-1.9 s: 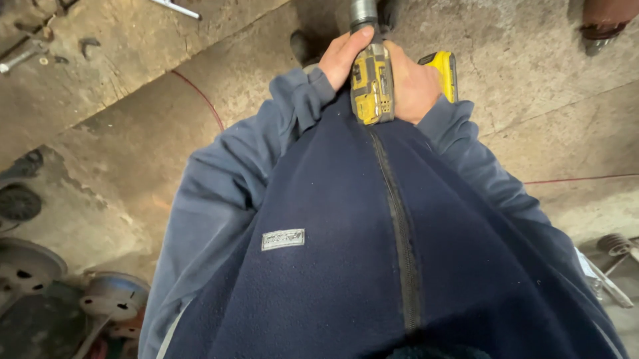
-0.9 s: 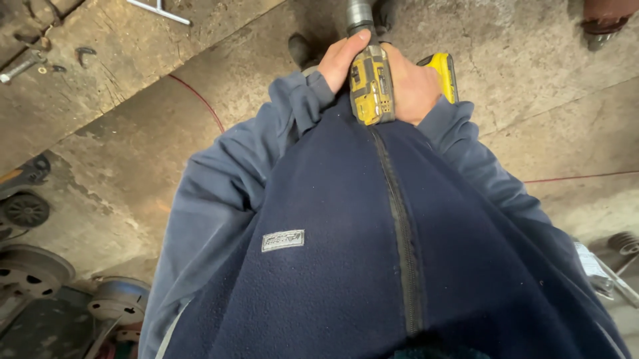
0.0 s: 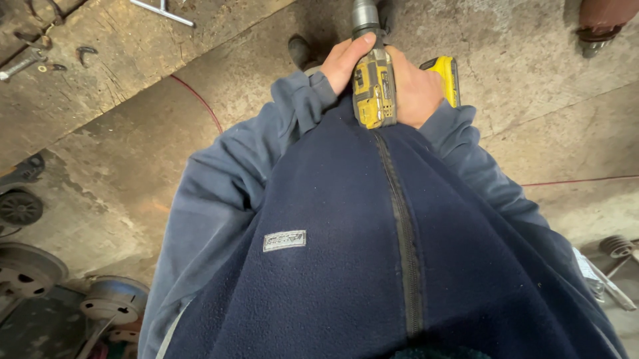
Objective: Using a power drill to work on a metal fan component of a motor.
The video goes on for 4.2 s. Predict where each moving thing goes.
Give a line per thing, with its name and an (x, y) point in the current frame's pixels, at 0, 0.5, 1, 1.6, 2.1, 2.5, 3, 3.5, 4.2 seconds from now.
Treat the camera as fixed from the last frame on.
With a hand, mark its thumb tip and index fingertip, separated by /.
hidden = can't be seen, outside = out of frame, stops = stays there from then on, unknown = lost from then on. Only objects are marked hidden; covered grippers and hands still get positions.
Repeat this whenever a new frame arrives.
right hand: (379, 83)/(381, 60) (382, 85)/(383, 59) (380, 82)/(380, 61) (381, 82)/(384, 54) (381, 81)/(387, 52) (379, 81)/(384, 50) (380, 80)/(386, 49) (380, 81)/(387, 48) (380, 79)/(384, 52)

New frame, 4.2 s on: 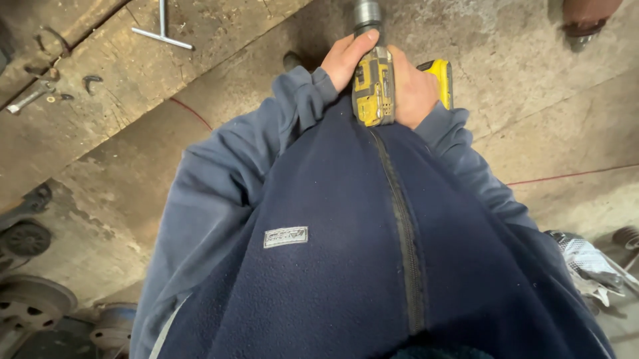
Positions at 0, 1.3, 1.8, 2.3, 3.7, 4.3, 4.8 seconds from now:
yellow cordless power drill: (374, 81) (431, 90) (438, 50) (450, 56) (426, 53) (426, 49) (422, 53)
right hand: (380, 79)/(383, 55) (442, 74)/(434, 66) (455, 23)/(439, 29) (462, 28)/(447, 31) (425, 56)/(427, 18) (428, 63)/(428, 12) (428, 60)/(426, 17)

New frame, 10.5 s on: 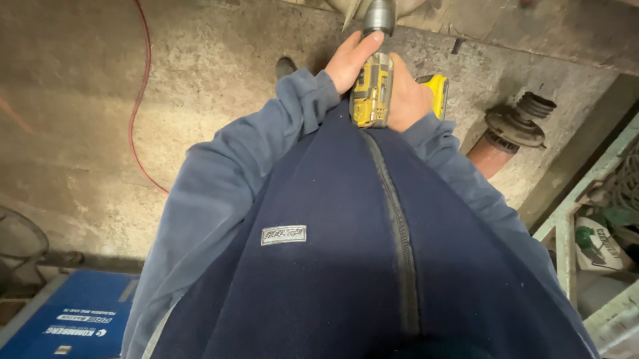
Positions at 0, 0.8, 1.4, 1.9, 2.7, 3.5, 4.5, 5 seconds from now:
right hand: (373, 85)/(381, 66) (368, 84)/(380, 62) (366, 86)/(378, 69) (367, 85)/(377, 67) (359, 81)/(365, 66) (361, 78)/(367, 66) (369, 78)/(374, 61) (367, 82)/(375, 64)

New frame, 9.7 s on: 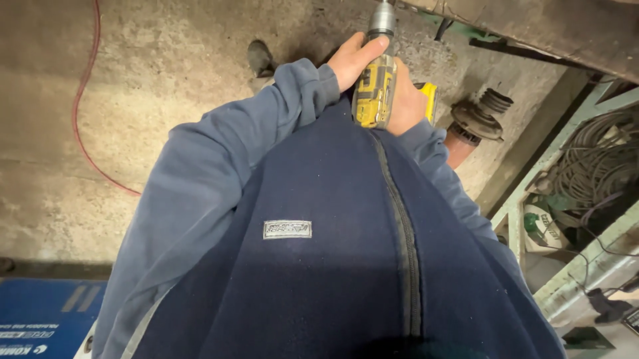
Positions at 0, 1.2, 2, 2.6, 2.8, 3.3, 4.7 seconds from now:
yellow cordless power drill: (376, 87) (377, 86) (371, 84) (366, 92) stops
left hand: (382, 44)/(380, 52) (384, 41)/(380, 46) (375, 41)/(376, 44) (363, 47)/(367, 52) (363, 48)/(364, 57) (358, 48)/(361, 57) (362, 52)/(362, 59)
right hand: (376, 85)/(383, 66) (373, 85)/(385, 64) (368, 93)/(383, 64) (369, 99)/(385, 79) (372, 100)/(385, 82) (370, 103)/(383, 84) (372, 103)/(386, 87)

